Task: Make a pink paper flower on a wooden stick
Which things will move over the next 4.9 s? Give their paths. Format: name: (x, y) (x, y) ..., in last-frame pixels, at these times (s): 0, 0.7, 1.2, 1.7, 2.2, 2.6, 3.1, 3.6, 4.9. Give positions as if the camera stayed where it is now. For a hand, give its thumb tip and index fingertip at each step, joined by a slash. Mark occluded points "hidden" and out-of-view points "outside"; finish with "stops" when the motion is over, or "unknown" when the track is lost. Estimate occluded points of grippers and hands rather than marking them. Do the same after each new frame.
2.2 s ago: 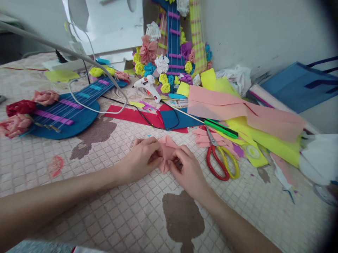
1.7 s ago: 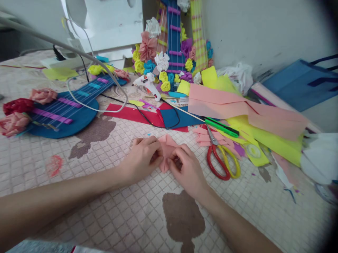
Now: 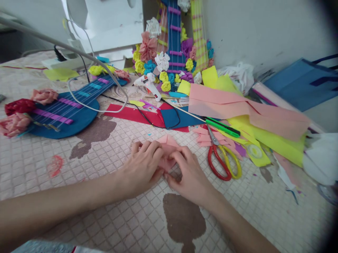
left hand: (160, 167)/(161, 161) (157, 157)/(159, 159) (158, 156)/(160, 159) (159, 157)/(159, 160) (160, 157)/(159, 159) (160, 158)/(160, 160) (159, 158)/(160, 159) (159, 151)/(160, 153) (163, 167)/(162, 160)
right hand: (169, 173)/(169, 164) (172, 160)/(171, 164) (172, 161)/(171, 163) (173, 160)/(172, 163) (173, 161)/(169, 161) (171, 165)/(169, 163) (168, 167)/(169, 163) (167, 168)/(169, 162) (186, 154)/(182, 154)

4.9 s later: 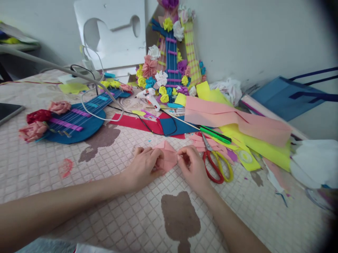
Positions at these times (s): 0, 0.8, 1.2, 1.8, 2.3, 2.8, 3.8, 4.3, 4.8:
small folded pink paper: (167, 157) (162, 156) (161, 157) (164, 157) (168, 154) (164, 158) (164, 164) (171, 160) (169, 161)
left hand: (161, 171)/(161, 163) (141, 139)/(143, 129) (135, 127)/(134, 107) (154, 161)/(159, 161) (165, 181)/(166, 177) (159, 147)/(157, 146) (164, 147)/(164, 147) (161, 168)/(163, 166) (158, 166)/(159, 170)
right hand: (182, 157)/(178, 158) (166, 172)/(161, 173) (176, 164)/(172, 164) (177, 166)/(173, 167) (179, 159)/(174, 159) (174, 148)/(174, 148) (183, 159)/(175, 158) (182, 167)/(178, 169) (180, 172)/(177, 172)

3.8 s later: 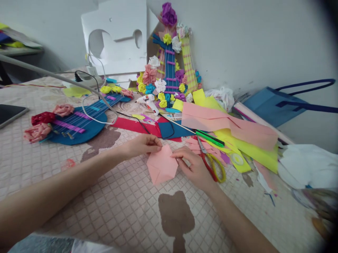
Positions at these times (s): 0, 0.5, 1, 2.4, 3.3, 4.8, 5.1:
small folded pink paper: (162, 165) (169, 162) stops
left hand: (163, 149)/(162, 149) (159, 169)/(161, 167) (156, 167)/(157, 171) (157, 168)/(155, 171) (157, 166)/(155, 169) (154, 165)/(159, 167) (158, 165)/(158, 167)
right hand: (180, 160)/(172, 160) (178, 168)/(174, 170) (176, 173)/(174, 173) (176, 171)/(175, 173) (176, 169)/(176, 172) (176, 169)/(172, 169) (173, 168)/(170, 168)

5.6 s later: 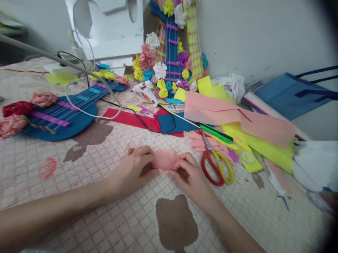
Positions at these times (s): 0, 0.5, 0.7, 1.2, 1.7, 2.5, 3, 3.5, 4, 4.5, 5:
small folded pink paper: (165, 160) (165, 161) (165, 161) (164, 161) (166, 160) (164, 161) (165, 164) (152, 153) (154, 162) (156, 166) (161, 172)
left hand: (155, 169)/(153, 171) (154, 166)/(152, 169) (154, 166)/(153, 169) (153, 167)/(151, 169) (151, 166)/(158, 169) (150, 167)/(153, 165) (170, 153)/(173, 151) (149, 139)/(154, 138) (138, 157)/(151, 151) (145, 162)/(151, 163) (146, 166)/(158, 164)
right hand: (175, 173)/(175, 177) (175, 169)/(175, 173) (175, 169)/(176, 174) (175, 168)/(176, 173) (177, 170)/(171, 170) (179, 170)/(175, 170) (190, 162)/(188, 158) (185, 164)/(181, 160) (172, 174)/(171, 168) (163, 183)/(162, 186) (175, 178)/(171, 183)

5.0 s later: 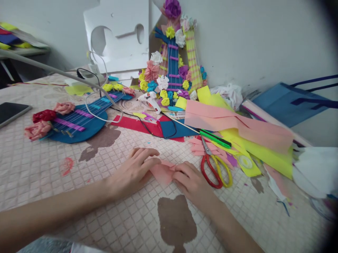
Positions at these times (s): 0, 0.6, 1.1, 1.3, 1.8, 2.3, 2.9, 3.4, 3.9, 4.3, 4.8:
left hand: (150, 167)/(160, 165) (150, 172)/(153, 176) (153, 170)/(153, 173) (153, 169)/(152, 173) (152, 169)/(152, 172) (151, 170)/(152, 173) (150, 169)/(156, 173) (151, 170)/(154, 169) (149, 169)/(158, 162) (151, 169)/(161, 166) (150, 177)/(157, 170)
right hand: (176, 178)/(172, 183) (175, 180)/(172, 184) (175, 178)/(174, 181) (175, 178)/(174, 181) (175, 177)/(173, 179) (175, 177)/(174, 179) (175, 177)/(170, 177) (174, 176)/(170, 176) (175, 172)/(168, 168) (171, 179)/(165, 174) (172, 178)/(164, 176)

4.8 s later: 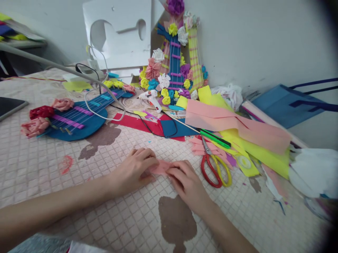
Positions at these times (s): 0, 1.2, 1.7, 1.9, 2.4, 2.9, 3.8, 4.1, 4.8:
left hand: (151, 176)/(158, 169) (157, 160)/(157, 162) (158, 161)/(154, 164) (159, 165)/(153, 167) (157, 167)/(151, 169) unknown
right hand: (173, 177)/(165, 175) (177, 167)/(172, 169) (176, 168)/(174, 175) (174, 169)/(174, 176) (177, 171)/(170, 171) (177, 172)/(167, 165) (184, 174)/(167, 166) (182, 174)/(168, 166) (173, 178)/(168, 173)

